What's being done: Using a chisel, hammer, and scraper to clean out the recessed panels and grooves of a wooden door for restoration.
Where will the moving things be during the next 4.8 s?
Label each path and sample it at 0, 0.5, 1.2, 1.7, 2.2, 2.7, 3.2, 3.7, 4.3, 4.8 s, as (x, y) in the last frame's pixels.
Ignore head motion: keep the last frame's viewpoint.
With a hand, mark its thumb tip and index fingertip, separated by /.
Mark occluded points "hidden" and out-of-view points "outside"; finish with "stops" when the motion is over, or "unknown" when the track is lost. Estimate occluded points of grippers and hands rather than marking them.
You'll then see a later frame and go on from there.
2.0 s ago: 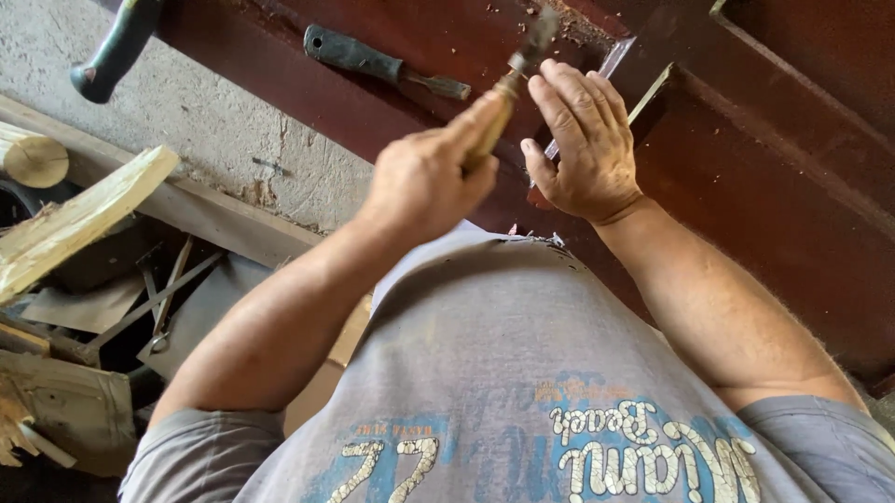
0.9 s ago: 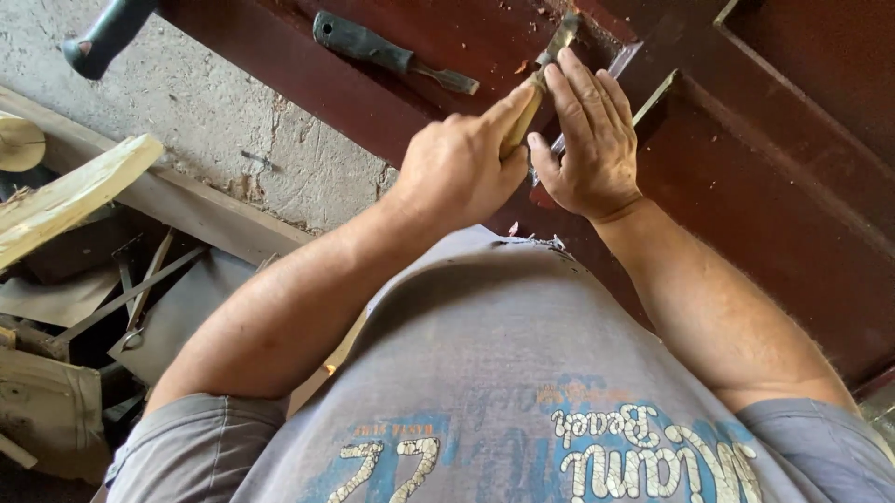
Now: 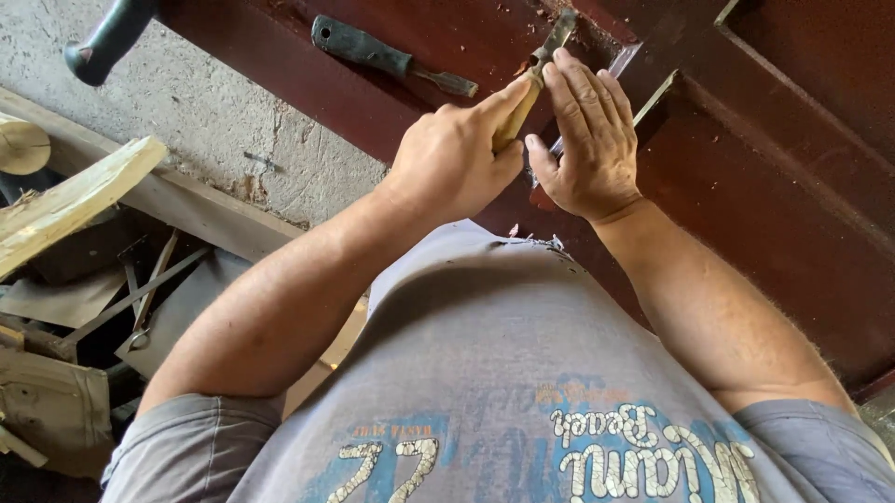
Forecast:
wooden-handled chisel: (533, 84) (529, 89) (518, 95) (525, 86) (551, 113) (540, 97) (535, 83) (524, 77) (517, 77) (493, 75)
left hand: (512, 146)/(524, 77) (507, 164)/(512, 99) (497, 171)/(496, 103) (521, 153)/(505, 90) (530, 183)/(530, 119) (525, 158)/(525, 111) (519, 127)/(522, 71) (500, 125)/(497, 73) (491, 119)/(491, 71) (463, 121)/(477, 73)
right hand: (530, 129)/(549, 70) (527, 129)/(537, 76) (527, 132)/(532, 81) (531, 136)/(538, 68) (550, 111)/(548, 86) (539, 124)/(538, 80) (540, 126)/(552, 72) (518, 146)/(537, 59) (498, 143)/(532, 52) (482, 129)/(513, 56)

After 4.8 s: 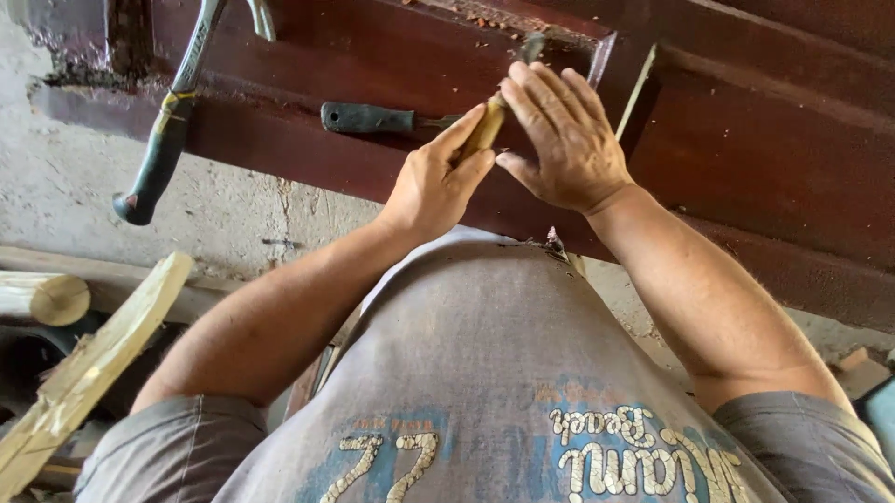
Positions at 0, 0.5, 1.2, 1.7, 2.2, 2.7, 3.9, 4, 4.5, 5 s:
wooden-handled chisel: (496, 105) (511, 87) (517, 91) (518, 103) (523, 111) (549, 112) (548, 116) (549, 117) (547, 118) (538, 123)
left hand: (485, 153)/(481, 108) (501, 126)/(490, 83) (511, 132)/(497, 87) (509, 159)/(501, 108) (510, 164)/(502, 114) (545, 172)/(529, 112) (559, 188)/(527, 122) (562, 187)/(530, 124) (540, 187)/(538, 132) (486, 220)/(508, 176)
right hand: (498, 154)/(509, 82) (502, 137)/(526, 72) (526, 131)/(529, 75) (526, 142)/(526, 81) (535, 130)/(531, 87) (573, 109)/(549, 93) (574, 112)/(550, 99) (574, 112)/(550, 99) (552, 126)/(562, 99) (521, 145)/(547, 98)

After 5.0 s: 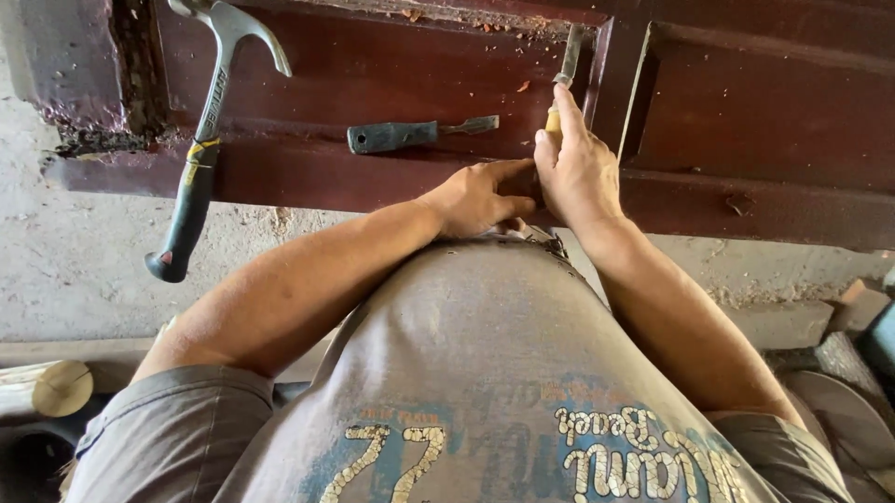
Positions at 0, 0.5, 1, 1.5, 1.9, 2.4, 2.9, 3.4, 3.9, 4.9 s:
wooden-handled chisel: (558, 109) (561, 112) (554, 103) (555, 106) (510, 115) (467, 122) (518, 88) (522, 73) (434, 81) (413, 67)
left hand: (533, 206)/(538, 164) (478, 207)/(488, 178) (468, 202)/(487, 177) (466, 206)/(486, 178) (464, 200)/(487, 169) (480, 155)/(470, 138) (523, 106)/(521, 52) (534, 84)/(527, 46) (447, 95)/(434, 66) (428, 80)/(409, 46)
right hand: (544, 133)/(563, 85) (552, 134)/(563, 85) (543, 128)/(565, 79) (545, 130)/(565, 87) (509, 141)/(525, 94) (475, 184)/(480, 120) (579, 182)/(572, 154) (598, 178)/(586, 164) (595, 176)/(588, 165) (594, 170)/(590, 166)

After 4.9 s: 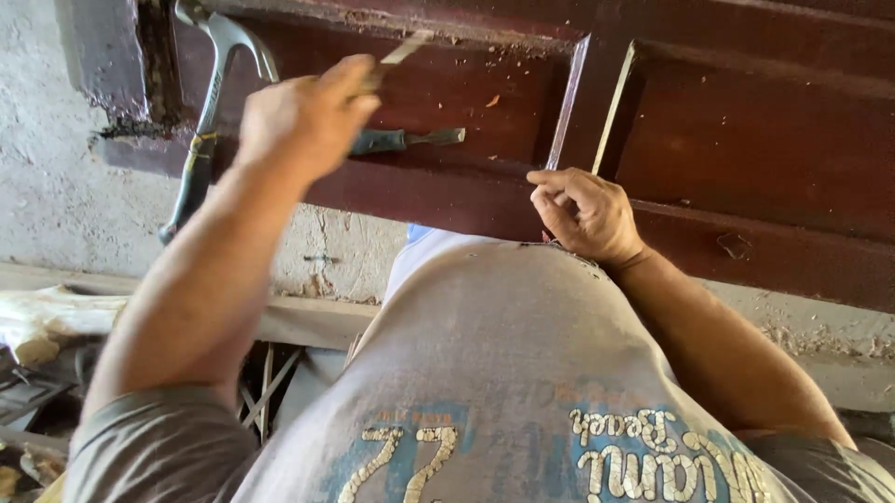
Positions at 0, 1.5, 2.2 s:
wooden-handled chisel: (364, 80) (406, 76) (431, 72)
left hand: (372, 94)/(367, 58) (399, 104)/(407, 54) (423, 100)/(438, 50)
right hand: (539, 194)/(536, 189) (419, 101)/(439, 53) (422, 112)/(426, 73)

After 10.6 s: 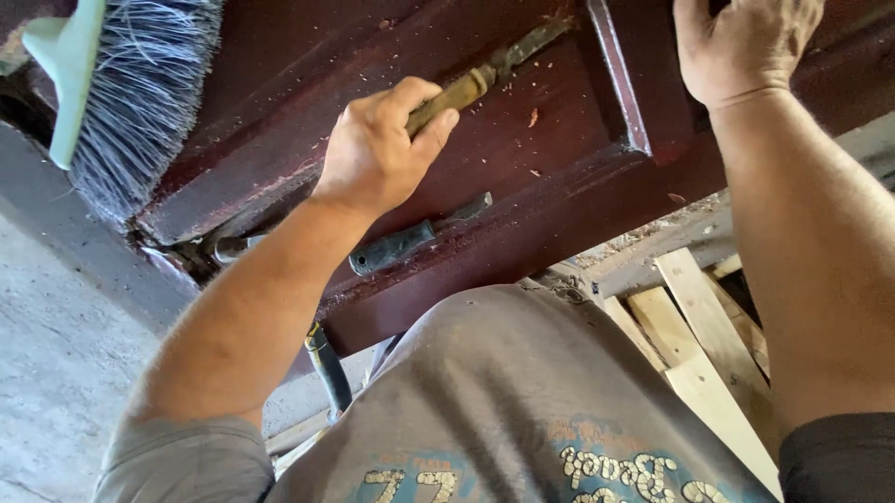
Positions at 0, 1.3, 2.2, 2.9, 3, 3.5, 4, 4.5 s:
wooden-handled chisel: (475, 84) (363, 162) (564, 111) (589, 33) (581, 33) (504, 84) (458, 114) (411, 147)
left hand: (451, 114)/(435, 109) (341, 197)/(334, 183) (665, 149)/(609, 109) (544, 235)/(540, 219) (544, 235)/(541, 220) (540, 250)/(538, 231) (536, 253)/(537, 240) (534, 264)/(533, 248)

